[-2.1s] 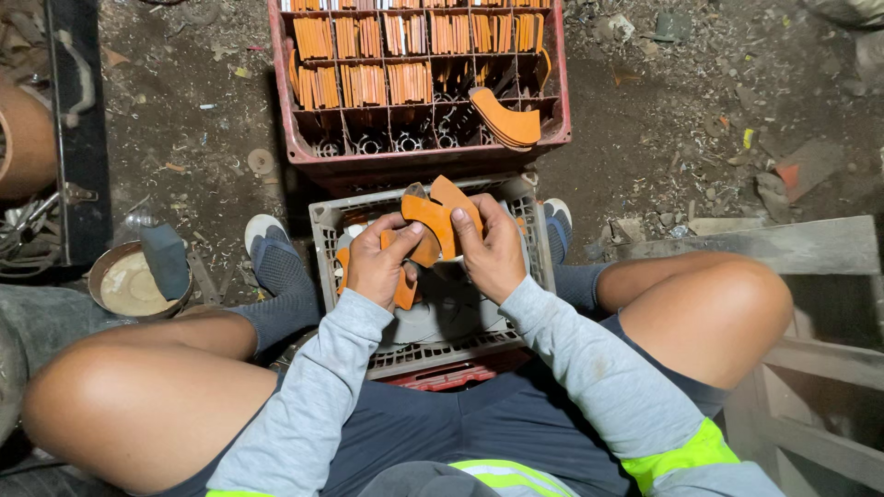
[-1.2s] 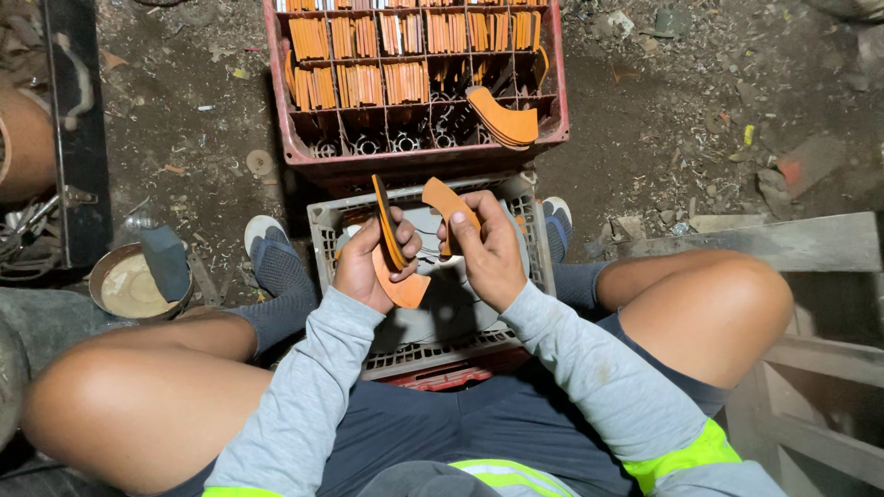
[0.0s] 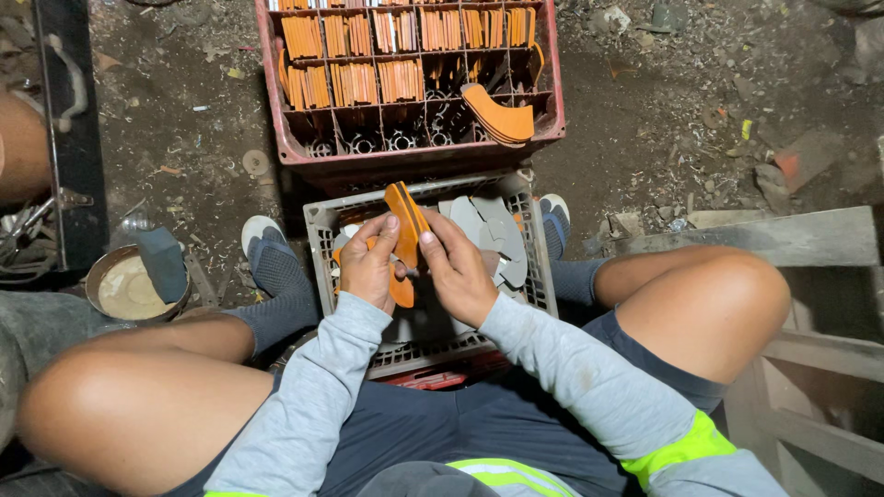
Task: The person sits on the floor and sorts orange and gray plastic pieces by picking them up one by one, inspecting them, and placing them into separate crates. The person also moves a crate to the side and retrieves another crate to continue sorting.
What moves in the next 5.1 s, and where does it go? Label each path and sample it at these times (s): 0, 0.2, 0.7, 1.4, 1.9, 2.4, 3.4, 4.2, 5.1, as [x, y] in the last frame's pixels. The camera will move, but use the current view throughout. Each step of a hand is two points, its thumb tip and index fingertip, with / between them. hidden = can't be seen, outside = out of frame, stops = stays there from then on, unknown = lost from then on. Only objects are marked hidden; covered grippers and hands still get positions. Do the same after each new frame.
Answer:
small curved orange plastic piece: [399, 287] [401, 294] [393, 293] [375, 290] [280, 261] [279, 269] [273, 301] hidden hidden
curved orange pieces with brown back: [409, 220] [411, 223] [405, 216] [410, 237] [478, 120] [492, 120] [503, 118] stops
bunch of curved orange plastic pieces: [401, 229] [404, 231] [399, 219] [396, 240] [283, 201] [290, 212] [292, 226] [396, 244] [347, 235]
left hand: [393, 220]/[401, 215] [395, 223]/[403, 221] [390, 213]/[394, 216] [382, 214]/[380, 214] [256, 178]/[264, 180] [258, 183]/[268, 185] [278, 197]/[279, 194] [394, 241]/[398, 226] [346, 223]/[350, 209]
right hand: [426, 236]/[416, 212] [420, 237]/[412, 204] [411, 246]/[408, 210] [416, 279]/[406, 215] [493, 168]/[495, 124] [509, 150]/[510, 113] [368, 250]/[365, 232] [417, 204]/[412, 201] [386, 252]/[393, 244]

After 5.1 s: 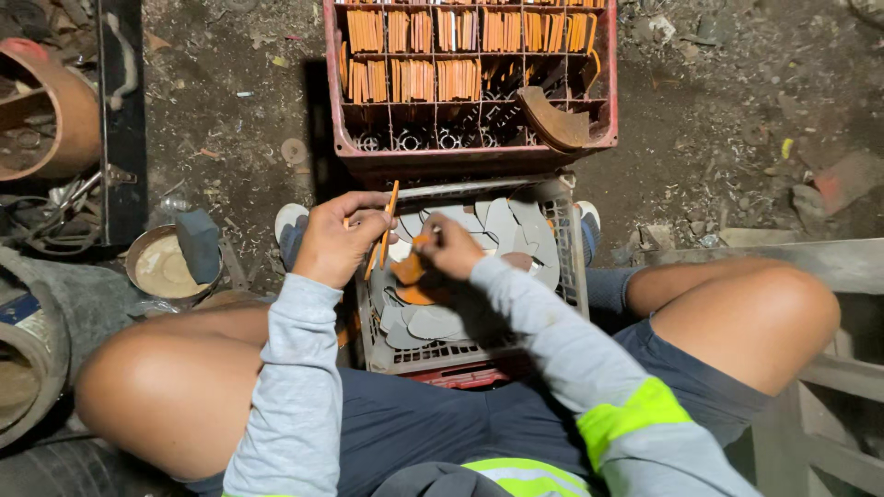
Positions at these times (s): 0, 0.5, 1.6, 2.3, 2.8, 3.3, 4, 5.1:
bunch of curved orange plastic pieces: [387, 228] [462, 242] [461, 226] [447, 237] [449, 242] [478, 226] [484, 220] [450, 235]
left hand: [387, 216]/[390, 201] [457, 238]/[455, 221] [412, 209]/[427, 202] [419, 202]/[433, 198] [427, 206]/[441, 196] [390, 182]/[411, 188] [412, 196]/[434, 207] [419, 210]/[426, 209]
right hand: [417, 246]/[424, 238] [475, 230]/[480, 207] [480, 243]/[464, 202] [466, 283]/[450, 224] [458, 294]/[458, 233] [507, 242]/[481, 219] [518, 232]/[487, 211] [481, 251]/[472, 233]

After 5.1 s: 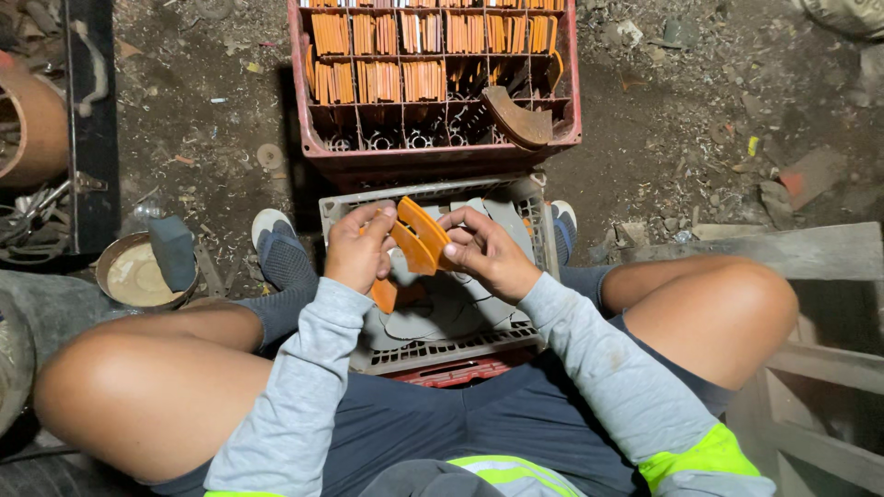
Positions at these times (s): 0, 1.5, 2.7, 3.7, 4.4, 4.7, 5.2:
small curved orange plastic piece: [383, 293] [384, 285] [400, 295] [386, 294] [340, 289] [313, 279] hidden
bunch of curved orange plastic pieces: [420, 236] [413, 244] [423, 245] [442, 204] [512, 117] stops
left hand: [389, 212]/[397, 211] [385, 210]/[407, 194] [388, 215]/[402, 204] [390, 211]/[386, 181] [341, 203]/[357, 196] [307, 188]/[320, 183] [335, 202]/[341, 197]
right hand: [449, 250]/[441, 233] [426, 279]/[430, 244] [452, 240]/[428, 237] [462, 238]/[459, 206] [536, 132]/[543, 114] [476, 249]/[477, 241] [444, 278]/[435, 245]

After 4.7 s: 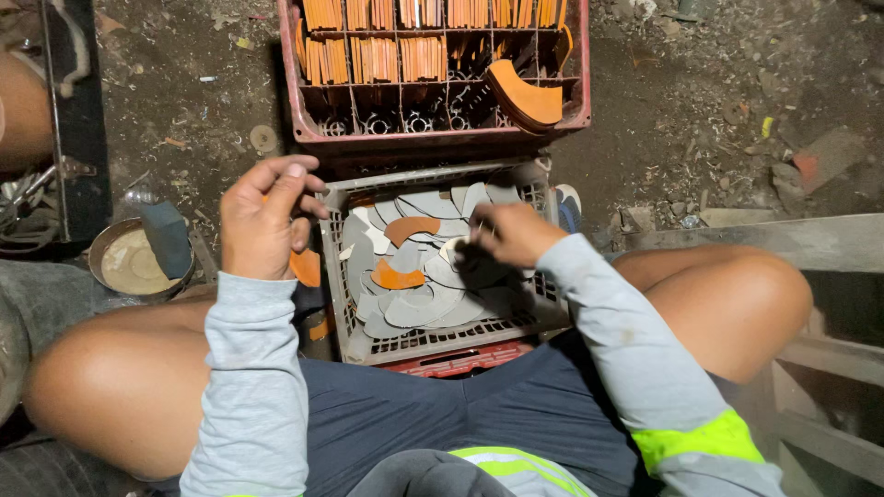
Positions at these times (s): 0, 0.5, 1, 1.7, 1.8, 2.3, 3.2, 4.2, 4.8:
small curved orange plastic piece: [305, 265] hidden hidden hidden hidden hidden hidden [378, 295] [381, 287]
bright orange curved plastic piece: [396, 279] [396, 279] [396, 279] [396, 279] [396, 279] [404, 273] [412, 267] [430, 226] [427, 229]
dark orange curved plastic piece: [410, 228] [410, 228] [410, 228] [410, 228] [410, 228] [410, 228] hidden [432, 254] [410, 250]
brown curved plastic piece: [466, 268] [466, 268] [466, 268] [466, 268] [466, 268] [497, 252] [543, 219] [577, 216] [561, 237]
left hand: [297, 169]/[311, 164] [328, 184]/[334, 179] [365, 204]/[372, 201] [361, 206]/[364, 200] [368, 210]/[366, 203] [408, 309]/[412, 288] [396, 275]/[399, 257] [409, 233]/[402, 221] [386, 205]/[409, 208]
right hand: [476, 234]/[477, 226] [443, 263]/[434, 228] [420, 286]/[417, 244] [451, 225]/[447, 197] [451, 220]/[447, 205] [505, 265]/[510, 251] [493, 245]/[496, 225] [459, 218]/[450, 224] [442, 252]/[438, 235]

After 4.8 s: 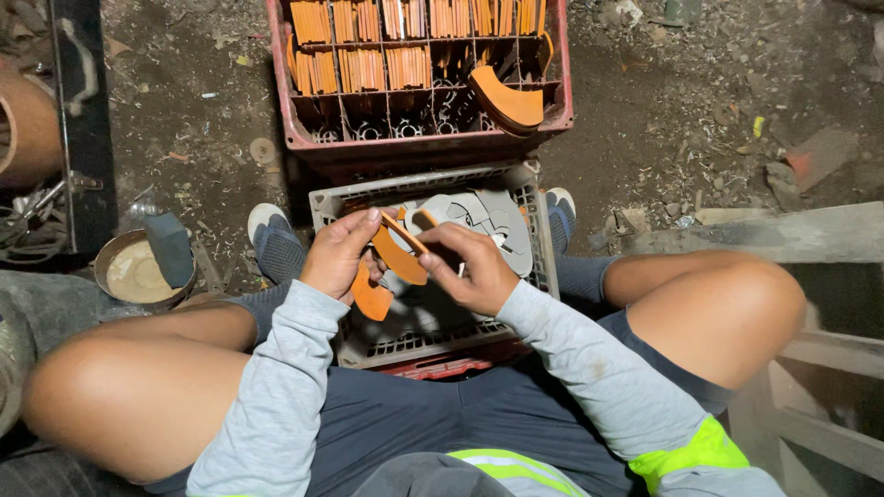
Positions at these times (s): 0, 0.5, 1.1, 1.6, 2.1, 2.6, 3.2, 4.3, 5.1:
small curved orange plastic piece: [369, 294] [370, 293] [369, 288] [371, 293] [377, 293] [365, 291] [370, 289] [418, 295] [413, 233]
bright orange curved plastic piece: [405, 235] [396, 254] [392, 244] [406, 229] [406, 233] [503, 92] [497, 96] [507, 94] [507, 94]
brown curved plastic piece: [427, 220] [384, 277] [407, 283] [406, 329] hidden [502, 143] [512, 129] [365, 253] [411, 265]
left hand: [372, 214]/[396, 216] [380, 211]/[389, 212] [361, 208]/[383, 197] [369, 215]/[379, 192] [376, 213]/[382, 196] [361, 209]/[380, 209] [356, 196]/[405, 219] [415, 212]/[436, 226] [378, 204]/[412, 198]
right hand: [426, 258]/[422, 241] [402, 288]/[407, 251] [408, 294]/[405, 242] [435, 254]/[413, 228] [436, 235]/[414, 233] [516, 141]/[525, 107] [524, 127]/[522, 96] [441, 217]/[450, 191] [405, 251]/[417, 229]

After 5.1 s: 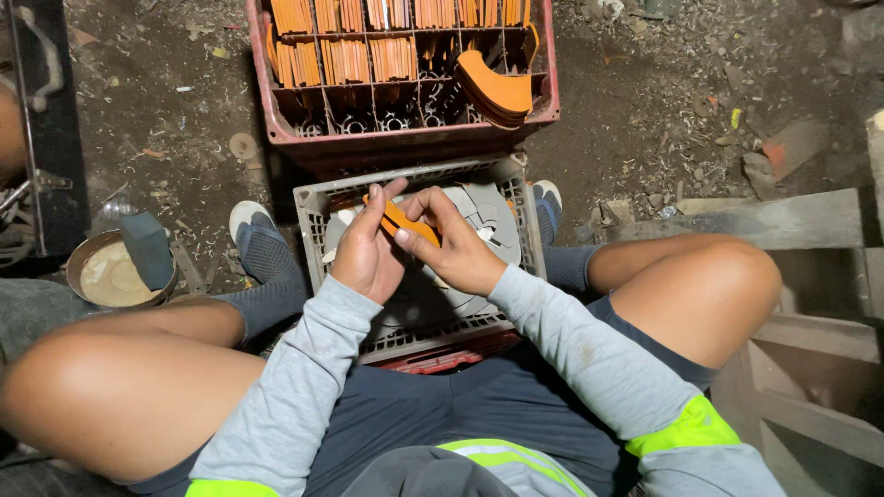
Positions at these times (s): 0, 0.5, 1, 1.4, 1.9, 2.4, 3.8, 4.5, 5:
small curved orange plastic piece: [403, 224] [258, 218] [310, 257] hidden hidden hidden [386, 273] [374, 260] [357, 257]
white curved plastic piece: hidden [462, 228] [462, 228] [460, 212] [487, 202] [566, 182] [443, 167] [409, 196] [396, 202]
cream curved plastic piece: hidden hidden hidden [361, 238] [371, 224] [384, 208] [406, 195] [388, 218] [382, 224]
left hand: [368, 194]/[402, 189] [199, 178]/[232, 166] [306, 194]/[311, 185] [399, 272]/[384, 242] [359, 247]/[363, 224] [375, 221]/[370, 220] [397, 221]/[384, 215] [377, 194]/[386, 179] [357, 189]/[366, 182]
right hand: [396, 240]/[408, 219] [451, 281]/[448, 245] [461, 251]/[445, 225] [476, 207]/[486, 187] [480, 196]/[492, 186] [509, 186]/[516, 176] [452, 192]/[448, 198] [408, 251]/[399, 202] [408, 256]/[418, 243]

